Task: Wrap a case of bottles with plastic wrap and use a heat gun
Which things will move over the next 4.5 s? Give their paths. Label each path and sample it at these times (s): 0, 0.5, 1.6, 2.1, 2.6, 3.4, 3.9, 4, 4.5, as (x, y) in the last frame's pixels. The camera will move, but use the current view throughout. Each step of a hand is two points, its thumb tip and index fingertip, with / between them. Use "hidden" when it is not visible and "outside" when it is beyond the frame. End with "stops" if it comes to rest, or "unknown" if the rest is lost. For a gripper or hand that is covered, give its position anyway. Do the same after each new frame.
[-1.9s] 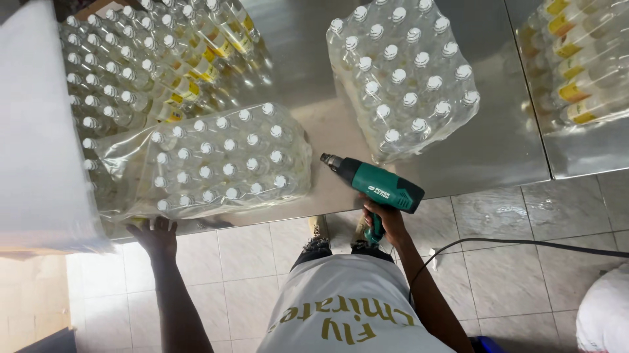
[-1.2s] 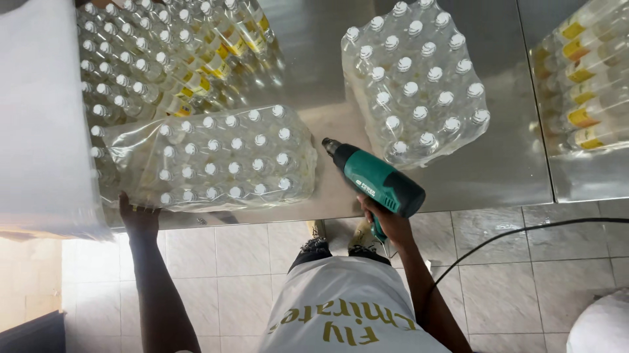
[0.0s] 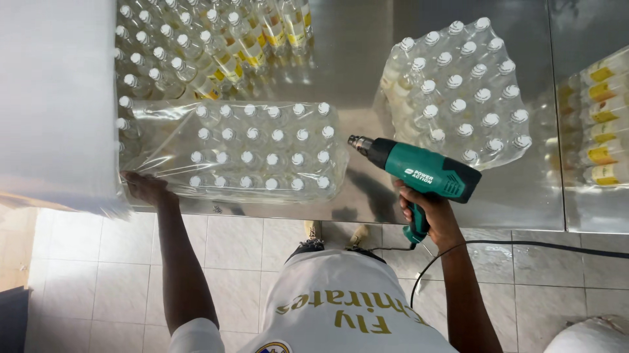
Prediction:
green and black heat gun: (421, 171) (410, 219) (477, 238) (504, 189) (509, 188) (499, 190) stops
case of bottles in clear plastic wrap: (260, 151) (263, 149) (249, 148) (250, 151) (259, 153) (298, 147) (302, 141) (305, 143) (323, 148)
left hand: (123, 173)/(137, 171) (124, 168)/(141, 176) (136, 185)/(134, 190) (135, 198)/(150, 176) (190, 194)/(183, 189) (199, 170)/(204, 162) (201, 178)/(208, 172) (210, 179)/(216, 174) (230, 174)/(233, 170)
right hand: (402, 193)/(396, 188) (398, 244)/(395, 243) (460, 264)/(487, 251) (488, 208)/(522, 198) (485, 210)/(534, 203) (383, 211)/(385, 202) (246, 152)/(241, 141) (198, 132)/(199, 118) (228, 129)/(237, 119)

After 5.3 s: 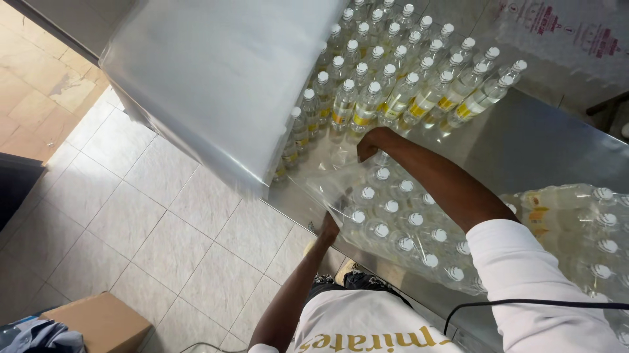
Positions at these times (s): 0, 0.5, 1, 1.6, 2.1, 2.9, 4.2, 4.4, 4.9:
case of bottles in clear plastic wrap: (417, 216) (434, 229) (451, 226) (461, 226) (462, 228) (458, 226) stops
left hand: (354, 207)/(353, 188) (361, 226)/(363, 221) (338, 212)/(340, 215) (315, 213)/(313, 203) (338, 210)/(333, 203) (326, 222)/(322, 202) (348, 195)/(339, 193) (340, 203)/(339, 188) (356, 225)/(364, 225)
right hand: (364, 164)/(363, 161) (377, 178)/(380, 178) (366, 139)/(361, 142) (350, 220)/(351, 190) (366, 212)/(364, 209) (342, 239)/(346, 218) (351, 241)/(350, 225) (345, 244)/(342, 231) (342, 243)/(337, 235)

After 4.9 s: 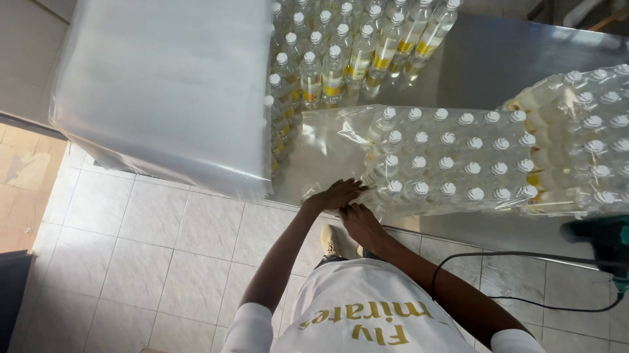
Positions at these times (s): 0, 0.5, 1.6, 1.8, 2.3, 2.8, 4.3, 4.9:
left hand: (356, 196)/(364, 193) (368, 183)/(360, 168) (355, 168)/(353, 164) (337, 210)/(339, 188) (335, 182)/(339, 179) (365, 194)/(362, 184) (374, 150)/(369, 144) (347, 167)/(339, 157)
right hand: (349, 218)/(341, 212) (347, 223)/(337, 216) (357, 211)/(359, 212) (356, 202)/(353, 196) (355, 193)/(356, 186) (352, 172)/(350, 171) (351, 140)/(352, 141) (361, 177)/(360, 166)

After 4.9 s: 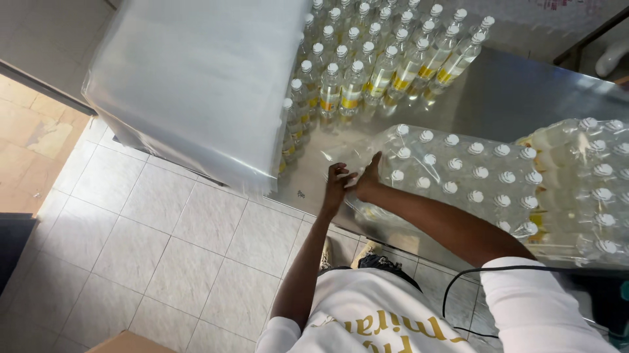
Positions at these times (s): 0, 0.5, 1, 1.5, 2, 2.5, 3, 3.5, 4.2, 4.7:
green and black heat gun: (607, 288) (607, 288) (607, 288) (607, 288) (607, 288) (607, 288) (607, 288) (607, 288) (617, 283) (597, 333)
left hand: (350, 175)/(343, 164) (329, 149)/(323, 153) (372, 140)/(366, 145) (391, 143)/(385, 146) (394, 144)/(389, 144) (391, 145)/(393, 143) (390, 162)/(392, 148) (402, 158)/(384, 146) (404, 155)/(396, 162) (386, 144)/(390, 149)
right hand: (362, 187)/(363, 176) (369, 182)/(370, 167) (376, 186)/(376, 171) (360, 203)/(364, 191) (365, 190)/(372, 179) (377, 185)/(384, 177) (388, 193)/(390, 182) (598, 306)/(620, 299) (592, 295)/(628, 308) (575, 344)/outside

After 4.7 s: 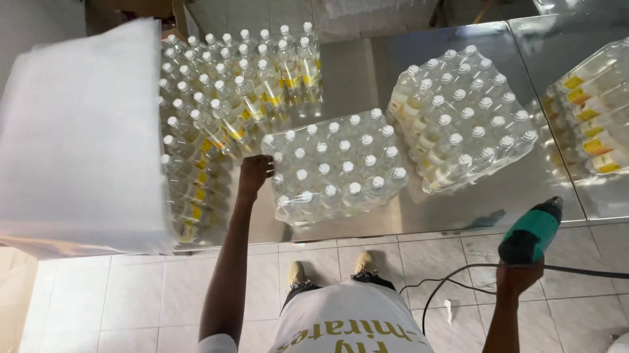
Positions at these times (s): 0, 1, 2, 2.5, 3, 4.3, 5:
green and black heat gun: (529, 234) (442, 306) (343, 268) (308, 268) (308, 266) (283, 229) (277, 268)
case of bottles in clear plastic wrap: (336, 167) (334, 167) (330, 161) (326, 163) (325, 163) (323, 161) (319, 161)
left hand: (267, 157)/(275, 160) (271, 169)/(263, 154) (259, 172)/(257, 164) (260, 175)/(261, 164) (259, 176)/(261, 164) (254, 179)/(256, 164) (253, 177)/(256, 162)
right hand: (516, 253)/(528, 257) (412, 312)/(418, 312) (373, 312)/(368, 303) (328, 312)/(330, 310) (306, 299)/(309, 303) (266, 257)/(308, 252) (273, 290)/(290, 285)

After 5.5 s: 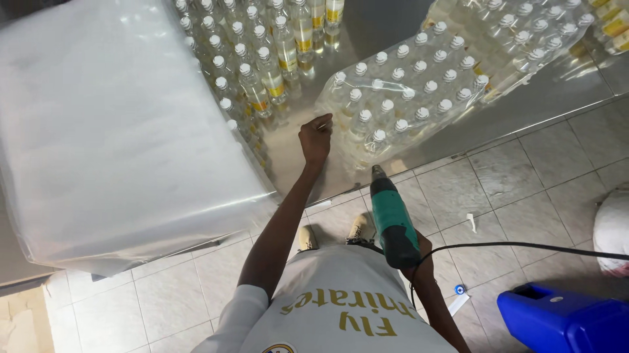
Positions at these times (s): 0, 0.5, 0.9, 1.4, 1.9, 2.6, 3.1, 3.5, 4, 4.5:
green and black heat gun: (392, 218) (393, 222) (403, 219) (408, 221) (392, 222) (400, 203) (446, 171) (429, 194) (442, 176) (339, 68)
case of bottles in clear plastic wrap: (404, 92) (402, 93) (402, 93) (401, 94) (401, 95) (398, 95) (400, 96) (400, 97) (403, 96) (401, 112)
left hand: (329, 128)/(331, 113) (329, 127)/(333, 111) (330, 129)/(337, 116) (330, 128)/(336, 115) (330, 129)/(336, 114) (326, 127)/(307, 115) (307, 118)/(312, 117) (308, 126)/(310, 128) (317, 141)/(322, 124) (332, 152)/(340, 137)
right hand: (399, 241)/(400, 247) (400, 244)/(398, 257) (389, 247)/(390, 252) (387, 239)/(389, 249) (391, 244)/(385, 243) (394, 232)/(406, 242) (440, 198)/(441, 203) (432, 222)/(431, 227) (440, 204)/(439, 206) (352, 94)/(368, 102)

